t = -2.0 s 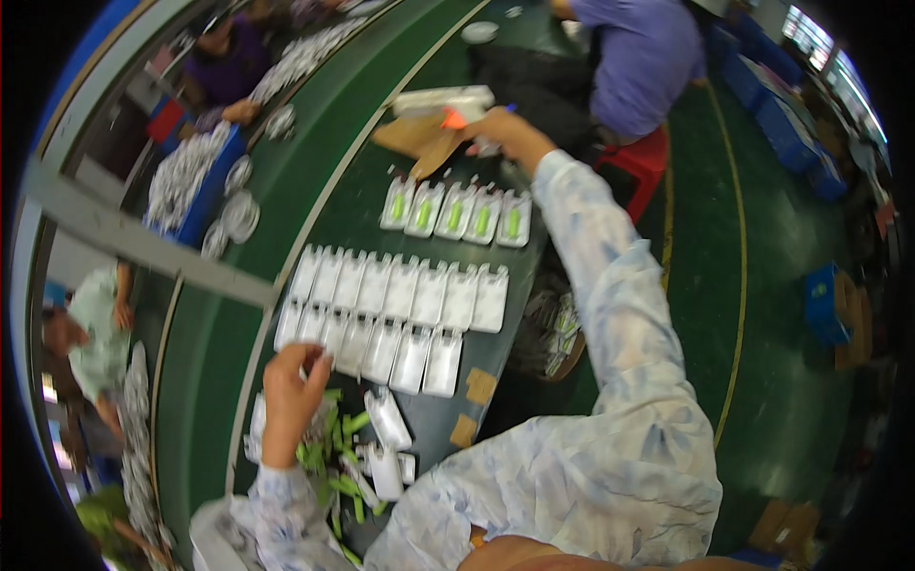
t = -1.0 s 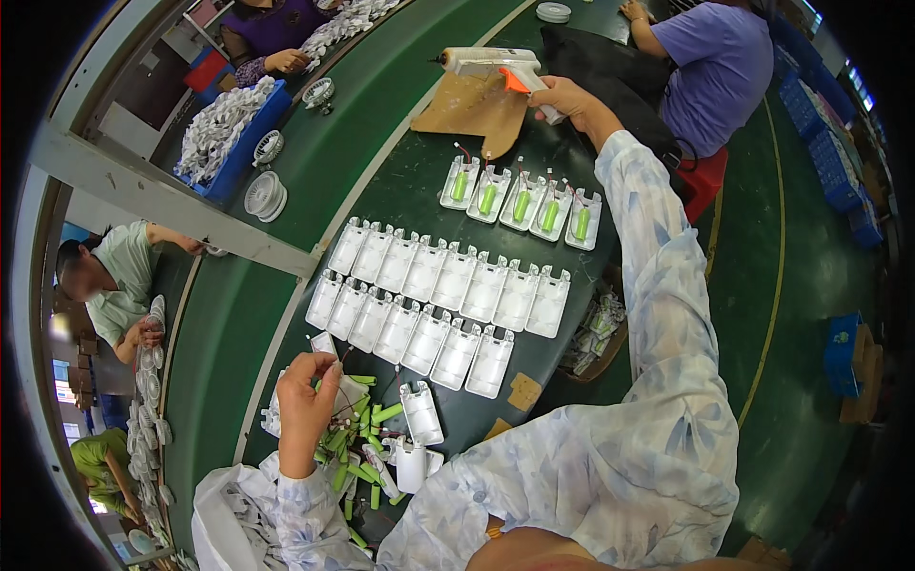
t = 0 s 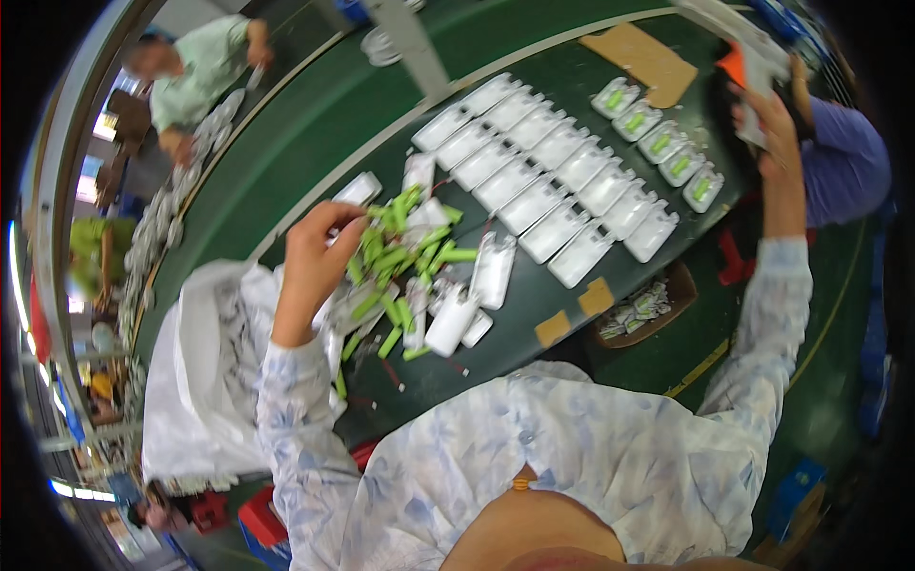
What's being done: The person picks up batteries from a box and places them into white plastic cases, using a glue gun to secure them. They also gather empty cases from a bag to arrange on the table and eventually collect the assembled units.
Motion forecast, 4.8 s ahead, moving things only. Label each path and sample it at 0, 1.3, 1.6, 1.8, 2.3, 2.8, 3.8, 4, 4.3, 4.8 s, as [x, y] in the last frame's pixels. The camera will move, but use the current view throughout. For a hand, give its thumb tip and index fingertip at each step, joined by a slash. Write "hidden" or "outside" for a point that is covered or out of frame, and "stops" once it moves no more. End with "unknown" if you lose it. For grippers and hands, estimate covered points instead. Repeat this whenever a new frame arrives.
white hot glue gun: [746, 50] [633, 62] [598, 64] [602, 65] [577, 58] [571, 65] [592, 51] [561, 55] [541, 62] [532, 75]
green battery with wires: hidden hidden [388, 174] [391, 151] [389, 147] [383, 140] [372, 124] [380, 146] [391, 145] [388, 144]
green battery with wires: hidden hidden [373, 176] [372, 148] [369, 156] [384, 142] stops
left hand: [357, 224]/[355, 217] [373, 166]/[378, 171] [372, 141]/[365, 141] [360, 131]/[368, 143] [380, 119]/[387, 128] [389, 159]/[396, 147] [366, 123]/[366, 121] [379, 144]/[373, 144] [387, 153]/[382, 146] [389, 144]/[388, 135]
right hand: [745, 88]/[737, 77] [625, 145]/[604, 107] [601, 141]/[584, 107] [601, 140]/[586, 111] [586, 129]/[573, 108] [585, 131]/[577, 125] [604, 107]/[592, 105] [577, 114]/[575, 116] [559, 118]/[563, 121] [551, 127]/[556, 129]

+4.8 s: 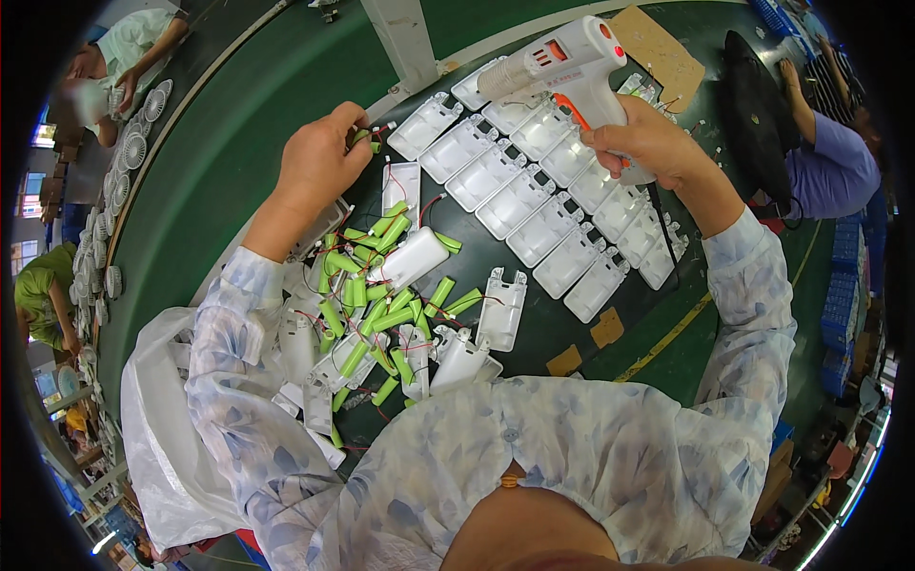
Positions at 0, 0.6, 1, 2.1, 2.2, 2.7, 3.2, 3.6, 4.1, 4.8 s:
white hot glue gun: [565, 66] [585, 63] [589, 67] [606, 75] [614, 74] [591, 63] [579, 55] [579, 57] [595, 55] [578, 68]
green battery with wires: [360, 137] hidden hidden [482, 84] stops
green battery with wires: [375, 146] [375, 146] [375, 146] [375, 146] [375, 146] [371, 164] [365, 158] [361, 154] [356, 149] [356, 162]
left hand: [362, 137]/[359, 125] [357, 132]/[356, 121] [470, 67]/[468, 59] [446, 69]/[458, 52] [379, 94]/[388, 81] [357, 166]/[370, 138] [364, 165]/[366, 148] [360, 165]/[361, 155] [347, 169]/[346, 139] unknown
right hand: [585, 137]/[584, 135] [596, 131]/[578, 125] [601, 135]/[584, 121] [615, 147]/[595, 130] [616, 145]/[592, 122] [595, 138]/[589, 130] [586, 128]/[584, 125] [585, 129]/[583, 124] [597, 126]/[591, 125] [589, 127]/[569, 100]

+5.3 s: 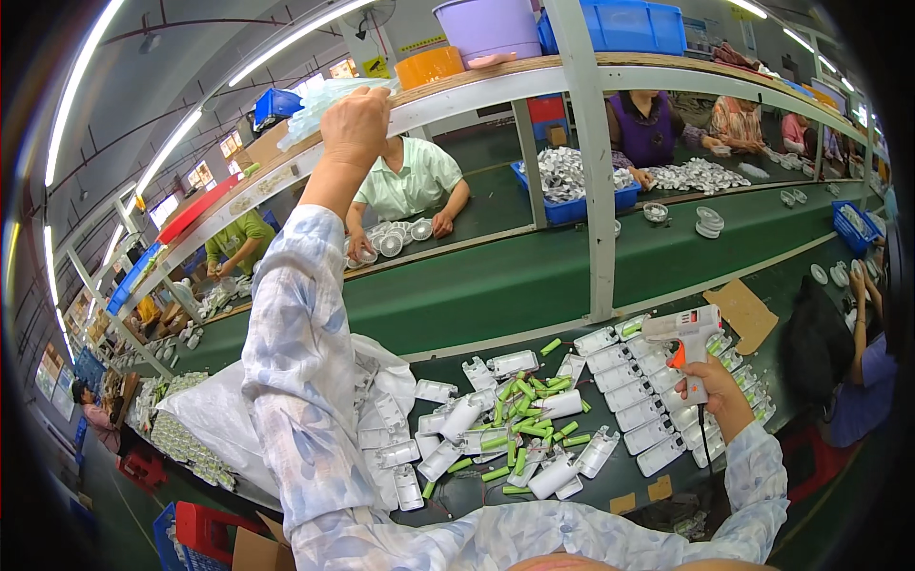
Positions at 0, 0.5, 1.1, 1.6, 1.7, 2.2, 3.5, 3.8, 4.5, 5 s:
white hot glue gun: [686, 328] [695, 333] [689, 333] [680, 337] [683, 342] [691, 363] [687, 315] [684, 313] [690, 319] [697, 335]
green battery with wires: [550, 345] [550, 345] [550, 345] hidden hidden hidden hidden hidden hidden [578, 330]
translucent glue stick: hidden hidden [566, 216] [707, 259] [724, 276] [800, 306] [777, 273] [771, 270] [776, 276] [783, 292]
left hand: [396, 104]/[382, 93] [375, 107]/[362, 110] [606, 276]/[606, 275] [711, 309]/[703, 298] [712, 315]/[705, 301] [735, 318]/[724, 304] [552, 349]/[558, 339] [557, 347]/[557, 343] [558, 342]/[559, 342] [584, 313]/[583, 318]
right hand: [685, 367]/[680, 354] [685, 372]/[682, 361] [678, 381]/[680, 374] [675, 387]/[676, 378] [676, 386]/[677, 378] [679, 385]/[680, 372] [684, 358]/[681, 354] [680, 355]/[677, 354] [684, 360]/[681, 362] [694, 377]/[691, 377]

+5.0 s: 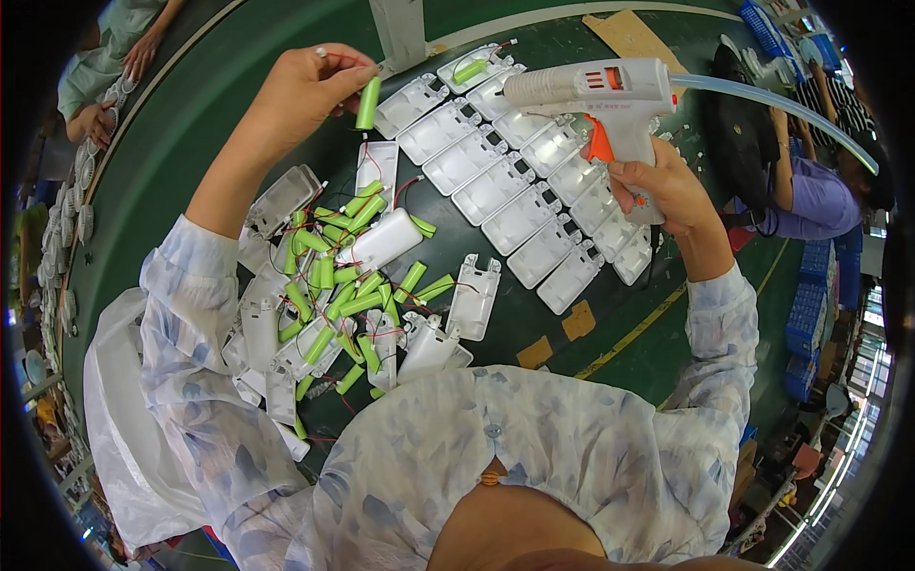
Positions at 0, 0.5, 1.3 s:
green battery with wires: [367, 103] [474, 89] hidden
translucent glue stick: [786, 104] [780, 110] [782, 130]
left hand: [371, 70]/[372, 76] [487, 61]/[484, 53] [517, 71]/[518, 62]

